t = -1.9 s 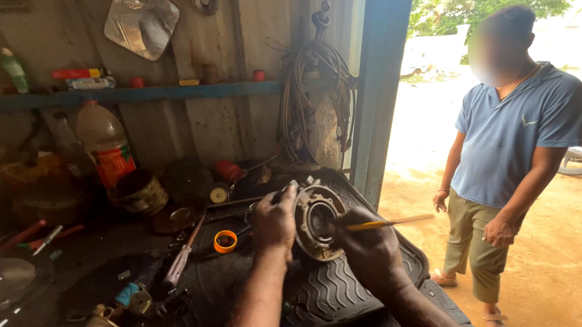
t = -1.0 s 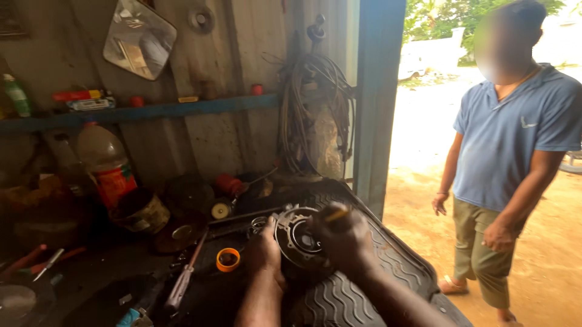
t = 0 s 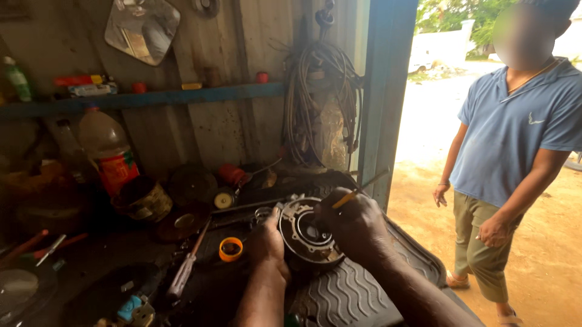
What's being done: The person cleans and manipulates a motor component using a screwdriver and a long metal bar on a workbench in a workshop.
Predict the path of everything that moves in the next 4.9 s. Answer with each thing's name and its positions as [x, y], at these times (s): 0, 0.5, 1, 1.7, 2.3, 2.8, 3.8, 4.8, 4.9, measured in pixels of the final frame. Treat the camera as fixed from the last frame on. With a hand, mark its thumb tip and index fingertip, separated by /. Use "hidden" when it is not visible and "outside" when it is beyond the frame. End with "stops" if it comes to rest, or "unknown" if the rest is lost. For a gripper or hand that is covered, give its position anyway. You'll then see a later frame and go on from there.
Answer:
round metal motor housing: [308, 232] [312, 228] [314, 230] [316, 227] [316, 229] [308, 221] [308, 218] [311, 221] [312, 221]
thin yellow-handled screwdriver: [348, 197] [361, 204] [358, 205] [360, 197] [351, 200] [333, 216] [339, 205] [365, 199] [360, 199]
left hand: [272, 205]/[283, 209] [275, 203]/[282, 209] [280, 201]/[287, 198] [284, 197]/[290, 198] [285, 198]/[291, 196] [273, 198]/[282, 200] [273, 196]/[278, 199] [272, 196]/[282, 203] [274, 196]/[282, 202]
right hand: [318, 206]/[321, 214] [327, 211]/[329, 219] [333, 223]/[338, 223] [329, 213]/[328, 221] [325, 220]/[331, 227] [313, 231]/[313, 227] [324, 222]/[328, 228] [339, 215]/[342, 215] [335, 213]/[339, 216]

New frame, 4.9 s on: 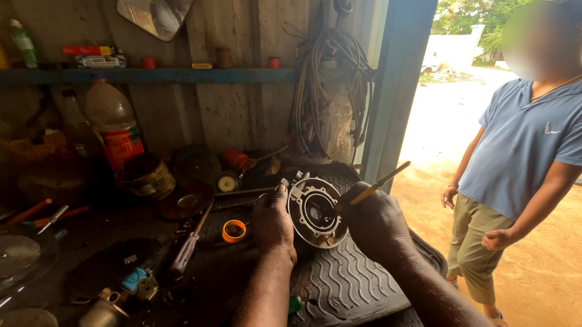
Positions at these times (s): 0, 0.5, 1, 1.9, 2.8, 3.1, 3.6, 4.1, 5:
thin yellow-handled screwdriver: [366, 193] [375, 194] [372, 190] [371, 184] [365, 189] [362, 191] [366, 199] [352, 196] [364, 192]
left hand: [280, 184]/[286, 190] [286, 182]/[290, 185] [286, 184]/[291, 189] [296, 185]/[298, 183] [293, 185]/[295, 189] [280, 184]/[288, 185] [275, 187]/[280, 193] [277, 189]/[291, 193] [297, 190]/[287, 186]
right hand: [341, 204]/[343, 208] [342, 208]/[344, 211] [338, 200]/[341, 203] [333, 195]/[335, 200] [336, 207]/[343, 206] [333, 206]/[338, 214] [334, 201]/[329, 204] [316, 206]/[319, 203] [335, 205]/[338, 210]

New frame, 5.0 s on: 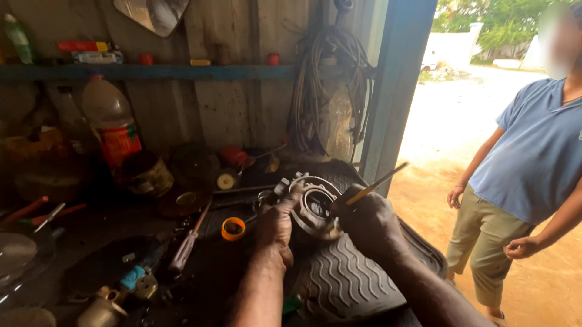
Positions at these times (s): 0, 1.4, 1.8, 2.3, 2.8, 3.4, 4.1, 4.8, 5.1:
round metal motor housing: [315, 206] [307, 217] [307, 217] [306, 216] [306, 219] [316, 226] [322, 224] [329, 210] [329, 206]
thin yellow-handled screwdriver: [365, 192] [348, 206] [343, 203] [349, 210] [335, 208] [361, 196] [365, 193] [373, 195] [378, 191]
left hand: [298, 189]/[287, 186] [284, 192]/[292, 198] [285, 193]/[288, 197] [288, 190]/[295, 193] [294, 197]/[304, 198] [294, 201]/[303, 198] [303, 195]/[308, 192] [336, 194]/[303, 163] [333, 197]/[323, 186]
right hand: [336, 204]/[339, 209] [318, 220]/[318, 218] [316, 213]/[317, 215] [318, 219]/[317, 217] [324, 224]/[315, 219] [330, 203]/[329, 204] [338, 201]/[338, 203] [344, 197]/[350, 204] [347, 197]/[348, 205]

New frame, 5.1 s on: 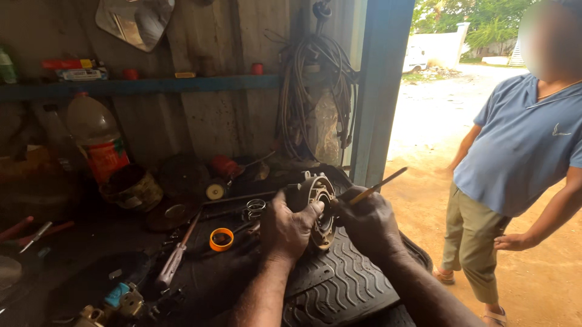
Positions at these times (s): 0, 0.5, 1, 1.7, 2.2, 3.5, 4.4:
round metal motor housing: [317, 211] [313, 216] [308, 211] [300, 212] [299, 212] [299, 218] [299, 219]
thin yellow-handled screwdriver: [365, 193] [370, 194] [359, 198] [360, 200] [356, 205] [345, 219] [339, 221]
left hand: [320, 202]/[311, 191] [304, 211]/[302, 191] [299, 204]/[299, 190] [288, 203]/[290, 198] [288, 203]/[285, 209] [283, 204]/[281, 208] [286, 203]/[289, 201]
right hand: [334, 201]/[337, 209] [339, 196]/[338, 207] [322, 206]/[320, 208] [323, 209]/[322, 209] [326, 207]/[323, 205] [310, 217]/[313, 216] [304, 217]/[306, 213]

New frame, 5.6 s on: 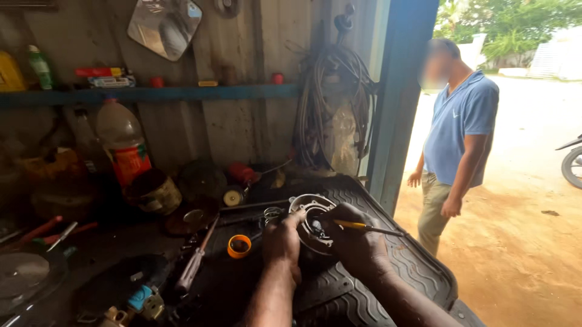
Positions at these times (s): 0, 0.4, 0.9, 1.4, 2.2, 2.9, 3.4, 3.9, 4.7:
thin yellow-handled screwdriver: [356, 225] [353, 219] [362, 214] [364, 220] [373, 224] [365, 229] [362, 234] [358, 234] [369, 233]
right hand: [320, 222]/[322, 220] [323, 219]/[329, 218] [328, 216]/[332, 216] [332, 228]/[335, 227] [334, 223]/[336, 224] [331, 231]/[332, 230] [327, 232]/[329, 228] [325, 229]/[325, 225] [333, 231]/[335, 228]

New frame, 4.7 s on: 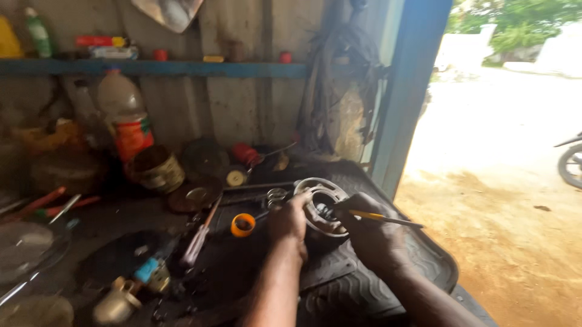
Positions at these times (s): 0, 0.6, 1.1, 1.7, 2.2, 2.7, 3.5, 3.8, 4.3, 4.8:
round metal motor housing: [321, 209] [322, 208] [323, 206] [312, 192] [344, 192] [323, 180] [304, 199] [302, 199] [308, 210] [318, 210]
thin yellow-handled screwdriver: [375, 217] [375, 213] [379, 213] [392, 209] [437, 198] [420, 200] [374, 209] [358, 210] [405, 179] [404, 182]
left hand: [306, 192]/[308, 198] [306, 192]/[305, 197] [307, 191]/[300, 195] [322, 196]/[306, 173] [330, 210]/[338, 186] [317, 203]/[311, 181] [296, 186]/[280, 172] [297, 184]/[278, 176] [283, 187]/[268, 203] [310, 195]/[277, 183]
right hand: [339, 215]/[341, 212] [338, 212]/[343, 214] [339, 211]/[343, 210] [349, 206]/[350, 205] [398, 185]/[398, 185] [379, 192]/[379, 190] [351, 204]/[348, 205] [344, 215]/[359, 172] [389, 168]/[376, 192] [385, 171]/[371, 187]

